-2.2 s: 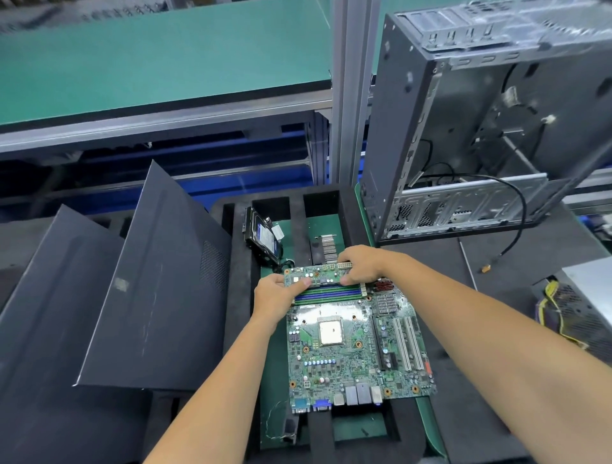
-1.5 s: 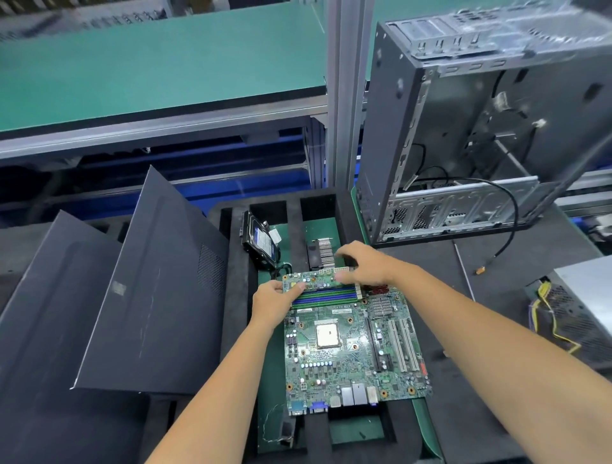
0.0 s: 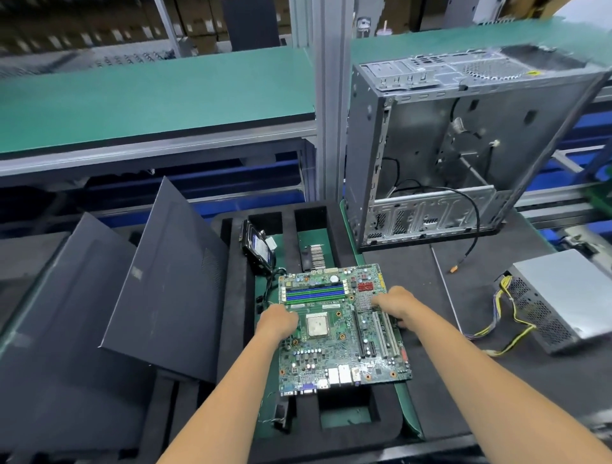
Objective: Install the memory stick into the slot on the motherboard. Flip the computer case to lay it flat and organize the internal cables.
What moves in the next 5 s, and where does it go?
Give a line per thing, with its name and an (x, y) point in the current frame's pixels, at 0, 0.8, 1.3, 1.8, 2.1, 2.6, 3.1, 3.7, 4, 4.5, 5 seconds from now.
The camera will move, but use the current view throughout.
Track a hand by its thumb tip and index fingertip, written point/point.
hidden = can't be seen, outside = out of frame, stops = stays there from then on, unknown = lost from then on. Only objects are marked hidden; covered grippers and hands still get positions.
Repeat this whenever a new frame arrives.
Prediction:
green motherboard: (341, 330) (385, 312) (468, 302) (483, 297) (439, 303) (496, 282) (548, 278) (564, 288) (562, 283) (546, 277) (546, 277)
open metal computer case: (455, 153) (455, 153) (455, 153) (455, 153) (455, 153) (455, 153) (455, 153) (455, 153) (455, 153) (454, 137) (455, 138)
left hand: (291, 315)/(287, 320) (324, 299)/(315, 304) (399, 294)/(388, 298) (420, 291)/(412, 295) (372, 295)/(359, 300) (427, 268)/(410, 272) (475, 263)/(467, 266) (498, 270)/(490, 266) (491, 263)/(481, 264) (387, 185)/(355, 167) (373, 177)/(358, 153)
right hand: (374, 297)/(387, 295) (409, 257)/(427, 274) (481, 238)/(514, 243) (500, 237)/(537, 240) (462, 242)/(493, 254) (554, 238)/(569, 246) (609, 240)/outside outside (598, 245)/outside (519, 154)/(534, 163) (508, 157)/(518, 163)

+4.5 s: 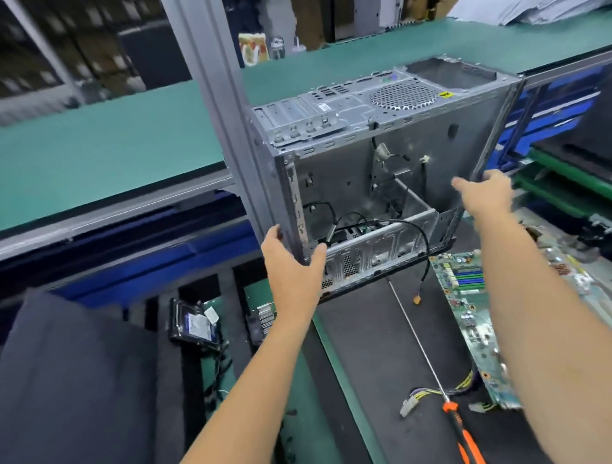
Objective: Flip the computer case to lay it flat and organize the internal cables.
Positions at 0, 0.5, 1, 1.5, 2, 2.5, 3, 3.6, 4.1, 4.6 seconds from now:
open metal computer case: (382, 177) (382, 176) (357, 180) (281, 217) (220, 317) (266, 408) (270, 404) (260, 426) (262, 423) (227, 418)
black cable with orange connector: (421, 231) (421, 231) (421, 231) (421, 231) (421, 231) (421, 231) (421, 231) (337, 370) (350, 386) (323, 357)
left hand: (321, 241)/(280, 225) (304, 233)/(279, 209) (275, 236)/(256, 215) (192, 269)/(165, 245) (106, 306)/(72, 290) (150, 372)/(148, 373) (159, 376)/(154, 366) (286, 441)/(274, 363) (284, 403)/(239, 408) (245, 360)/(214, 347)
right hand: (455, 174)/(471, 179) (444, 176)/(455, 180) (449, 165)/(443, 182) (393, 184)/(385, 197) (354, 215)/(363, 224) (353, 278)/(370, 275) (354, 281)/(370, 277) (264, 412)/(266, 388) (242, 390)/(273, 386) (205, 340)/(238, 354)

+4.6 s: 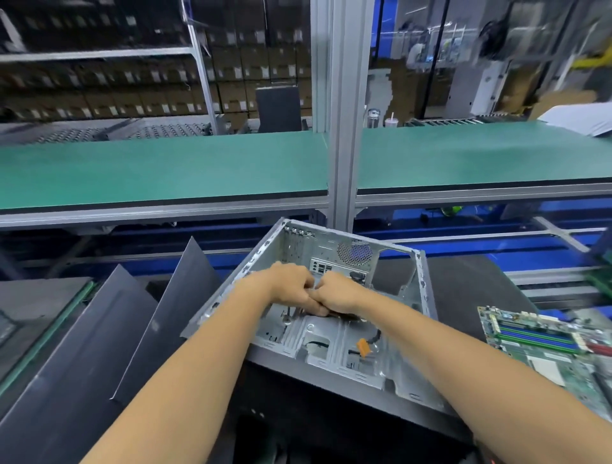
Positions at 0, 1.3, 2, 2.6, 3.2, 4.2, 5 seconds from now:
open metal computer case: (330, 316) (309, 279) (327, 315) (329, 320) (333, 305) (346, 309) (346, 309)
black cable with orange connector: (376, 335) (289, 279) hidden hidden hidden hidden (342, 308)
left hand: (327, 310)/(306, 299) (304, 274)/(300, 249) (287, 276)/(300, 232) (297, 282)/(329, 260) (306, 272)/(334, 251) (320, 282)/(349, 257) (329, 293)/(342, 261)
right hand: (302, 293)/(323, 305) (309, 230)/(297, 233) (313, 257)/(307, 250) (324, 277)/(324, 277) (331, 274)/(332, 275) (350, 283)/(350, 280) (336, 298)/(337, 305)

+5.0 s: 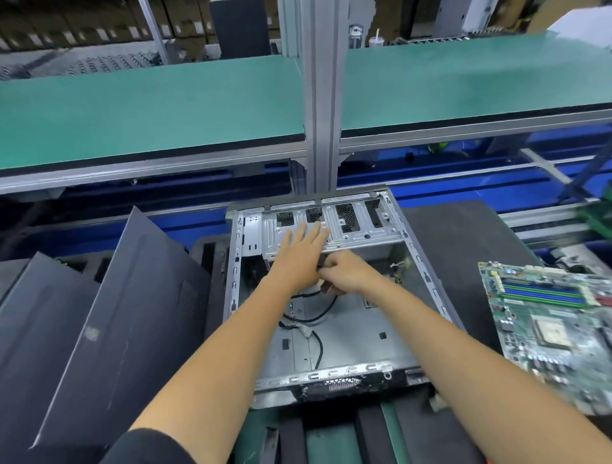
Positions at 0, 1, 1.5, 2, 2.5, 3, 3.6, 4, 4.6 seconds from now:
black cable with orange connector: (330, 282) (351, 279) (293, 280) (234, 290) (180, 292) (123, 305) (44, 318) (17, 326) (18, 325)
long black cable: (314, 319) (314, 319) (314, 319) (190, 331) (133, 330) (80, 329) (20, 338) (26, 333) (42, 331)
left hand: (313, 263)/(327, 224) (265, 357)/(272, 368) (221, 335)/(218, 345) (195, 331)/(197, 322) (135, 336)/(130, 336) (82, 333)/(62, 340) outside outside outside
right hand: (321, 272)/(324, 279) (365, 305)/(378, 312) (288, 316)/(295, 318) (225, 327)/(226, 330) (166, 325)/(168, 317) (98, 338)/(98, 337) outside/(10, 351) outside outside

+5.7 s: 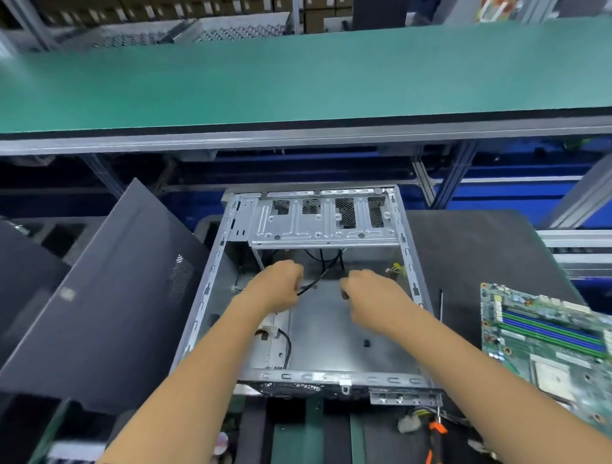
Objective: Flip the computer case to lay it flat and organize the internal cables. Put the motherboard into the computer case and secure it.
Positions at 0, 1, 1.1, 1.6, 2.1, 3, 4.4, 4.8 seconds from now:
green motherboard: (564, 375) (564, 375) (564, 375) (581, 403) (585, 403) (543, 317) (312, 332) (320, 342)
black cable with orange connector: (342, 268) (354, 294) (366, 295) (343, 273) stops
long black cable: (304, 290) (262, 299) (262, 299) (262, 299) (262, 299) (262, 299) hidden hidden
left hand: (285, 290)/(296, 289) (347, 273)/(355, 283) (377, 265)/(386, 272) (497, 316)/(487, 313) (512, 334)/(494, 341) (462, 260)/(448, 269) (258, 294)/(242, 283) (274, 312)/(256, 306)
right hand: (360, 292)/(347, 290) (371, 271)/(368, 277) (397, 254)/(394, 263) (548, 294)/(542, 295) (607, 328)/outside (566, 247)/(603, 274) (321, 278)/(369, 258) (330, 294)/(363, 280)

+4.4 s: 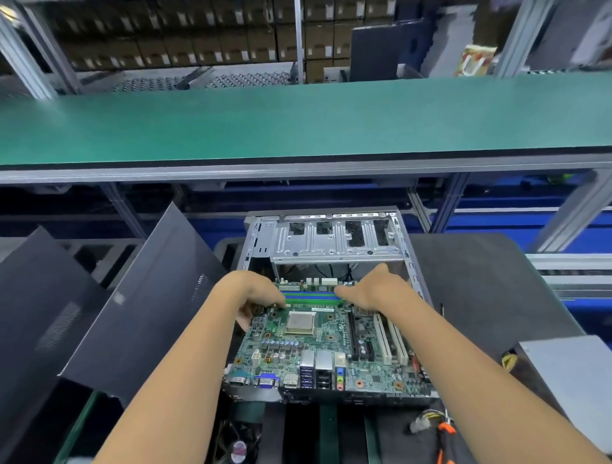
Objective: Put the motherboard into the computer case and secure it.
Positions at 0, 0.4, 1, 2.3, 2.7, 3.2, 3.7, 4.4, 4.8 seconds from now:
green motherboard: (330, 337) (335, 346) (334, 327) (335, 323) (337, 322) (338, 324) (341, 321) (344, 304) (344, 303)
left hand: (282, 302)/(265, 294) (295, 320)/(276, 316) (290, 300)/(278, 300) (299, 294)/(279, 293) (302, 295)/(280, 298) (310, 314)/(293, 310) (313, 313)/(302, 309) (316, 289)/(310, 288) (318, 285)/(308, 286)
right hand: (338, 287)/(379, 271) (344, 304)/(373, 293) (345, 288)/(371, 292) (322, 305)/(329, 284) (327, 333)/(340, 326) (366, 307)/(381, 284) (367, 304)/(379, 283) (355, 287)/(372, 272) (338, 296)/(349, 273)

